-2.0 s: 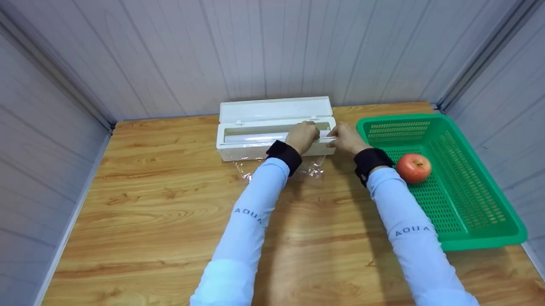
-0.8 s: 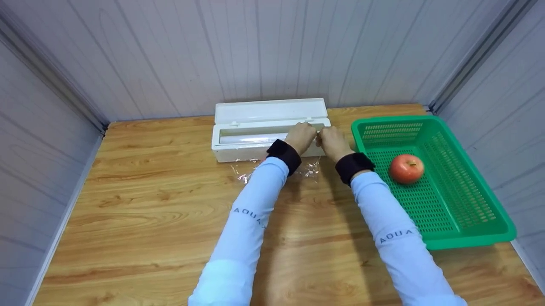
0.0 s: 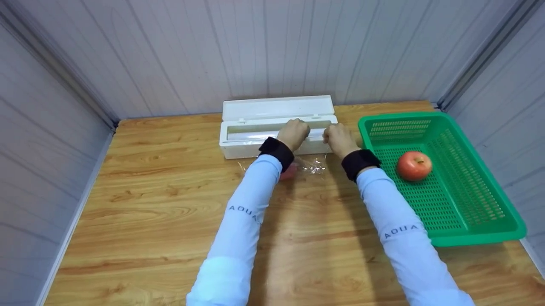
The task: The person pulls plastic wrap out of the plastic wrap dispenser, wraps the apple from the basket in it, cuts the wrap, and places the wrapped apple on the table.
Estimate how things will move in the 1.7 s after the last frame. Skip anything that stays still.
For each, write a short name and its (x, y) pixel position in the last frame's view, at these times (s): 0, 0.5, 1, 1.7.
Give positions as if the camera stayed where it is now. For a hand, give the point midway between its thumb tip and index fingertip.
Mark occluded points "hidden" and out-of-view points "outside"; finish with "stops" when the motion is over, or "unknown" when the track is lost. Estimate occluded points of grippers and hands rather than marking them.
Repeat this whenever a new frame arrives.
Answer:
left hand: (299, 133) (284, 135) (276, 136) (260, 137)

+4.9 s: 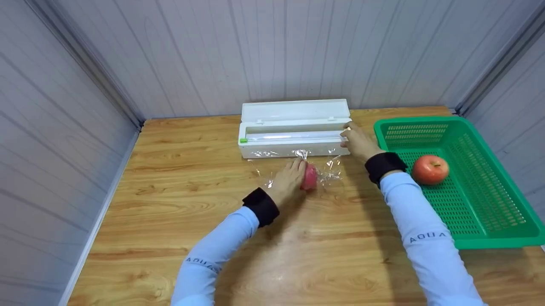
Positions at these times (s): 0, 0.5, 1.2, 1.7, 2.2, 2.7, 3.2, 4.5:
pinkish-red apple: (306, 176) (308, 193) (311, 207) (312, 214) (311, 210) (307, 207) (303, 198) (308, 188)
clear plastic wrap sheet: (300, 170) (304, 191) (307, 204) (307, 210) (310, 208) (307, 206) (303, 198) (308, 188)
left hand: (301, 174) (306, 194) (309, 207) (311, 212) (310, 207) (306, 196) (299, 189) (305, 186)
right hand: (338, 140) (319, 167) (308, 191) (307, 191) (315, 190) (305, 208) (300, 197) (307, 184)

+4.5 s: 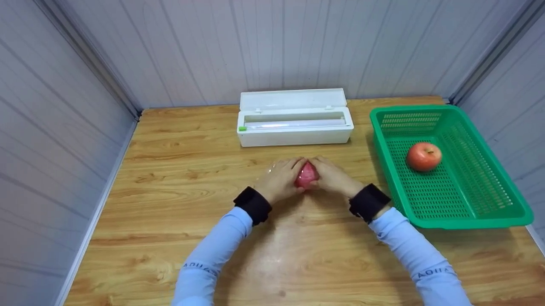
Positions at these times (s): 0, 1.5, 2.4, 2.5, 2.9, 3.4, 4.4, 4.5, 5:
left hand: (303, 172) (298, 174) (296, 173) (293, 171) (276, 169) (273, 153) (277, 158) (277, 158) (279, 170)

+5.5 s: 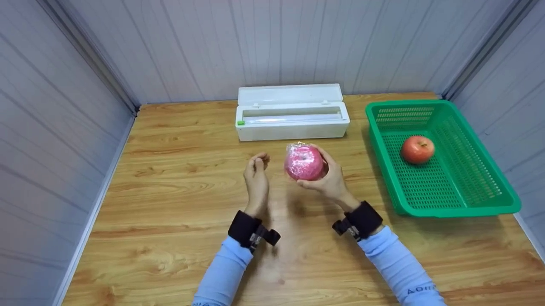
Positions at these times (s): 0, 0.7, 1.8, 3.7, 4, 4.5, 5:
pinkish-red apple: (305, 163) (302, 167) (283, 163) (286, 172) (302, 174) (307, 178) (308, 184)
clear plastic wrap sheet: (302, 161) (299, 164) (290, 166) (289, 172) (301, 171) (306, 176) (308, 182)
left hand: (265, 154) (281, 154) (274, 155) (285, 168) (297, 169) (304, 176) (304, 179)
right hand: (301, 162) (298, 165) (315, 164) (321, 163) (313, 162) stops

